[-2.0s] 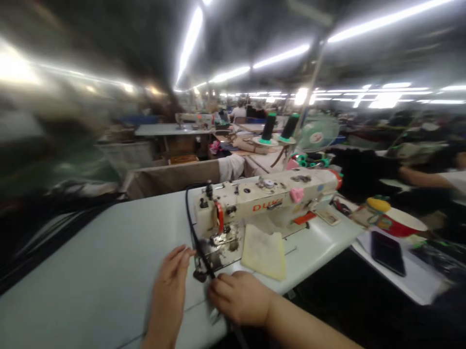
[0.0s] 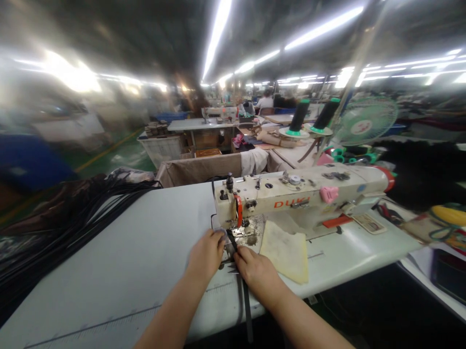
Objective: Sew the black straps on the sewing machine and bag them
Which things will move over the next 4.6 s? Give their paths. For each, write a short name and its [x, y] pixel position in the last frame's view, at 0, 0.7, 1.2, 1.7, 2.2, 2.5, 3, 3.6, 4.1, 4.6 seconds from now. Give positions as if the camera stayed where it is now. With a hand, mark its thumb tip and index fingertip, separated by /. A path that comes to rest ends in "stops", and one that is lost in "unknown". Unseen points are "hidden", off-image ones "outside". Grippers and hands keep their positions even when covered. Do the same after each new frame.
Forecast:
long black strap: [235, 248] [233, 249] [232, 249] [232, 245] [232, 244] [232, 244] [232, 242] [230, 236] [228, 234] [227, 233]
left hand: [221, 241]/[225, 235] [226, 240]/[225, 231] [225, 239]/[225, 230] [222, 239]/[223, 233] [219, 237]/[223, 240] [217, 237]/[219, 238] [222, 247]/[229, 243] [221, 251]/[234, 243] [219, 251]/[233, 239] [220, 250]/[232, 237]
right hand: [239, 261]/[235, 258] [240, 261]/[230, 250] [241, 261]/[230, 248] [242, 264]/[231, 251] [242, 265]/[231, 250] [242, 265]/[232, 251] [240, 270]/[232, 251] [245, 269]/[233, 252] stops

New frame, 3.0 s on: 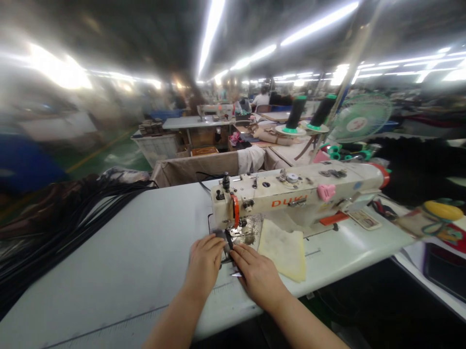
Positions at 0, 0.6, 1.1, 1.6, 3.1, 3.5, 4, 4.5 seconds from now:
long black strap: [229, 241] [227, 236] [225, 233] [224, 233] [183, 204] [190, 216] [212, 240] [193, 268]
left hand: [219, 247]/[227, 243] [218, 251]/[231, 242] [216, 251]/[231, 238] [217, 250]/[229, 237] [217, 240]/[221, 239] [220, 246]/[224, 241] [236, 256]/[231, 241] unknown
right hand: [238, 270]/[229, 251] [243, 269]/[231, 252] [245, 267]/[232, 253] [245, 266]/[232, 253] [243, 267]/[233, 253] [246, 267]/[234, 254] [257, 257]/[245, 250] [256, 256]/[245, 251]

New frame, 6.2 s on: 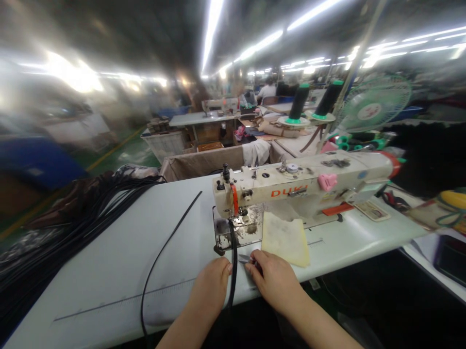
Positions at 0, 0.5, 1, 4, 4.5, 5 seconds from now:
long black strap: [144, 328] [143, 328] [143, 331] hidden [233, 225] [240, 242]
pale yellow cloth: [285, 238] [285, 238] [285, 238] [285, 238] [285, 238] [276, 240]

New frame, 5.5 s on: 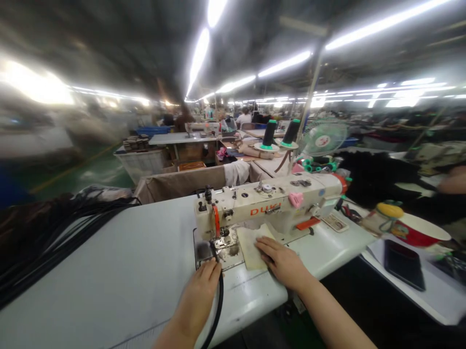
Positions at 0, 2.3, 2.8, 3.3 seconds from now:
long black strap: [221, 281] hidden hidden [216, 267]
long black strap: hidden hidden [395, 338] [368, 325]
metal thread snips: hidden hidden [380, 340] [375, 328]
pale yellow cloth: [256, 246] [261, 236] stops

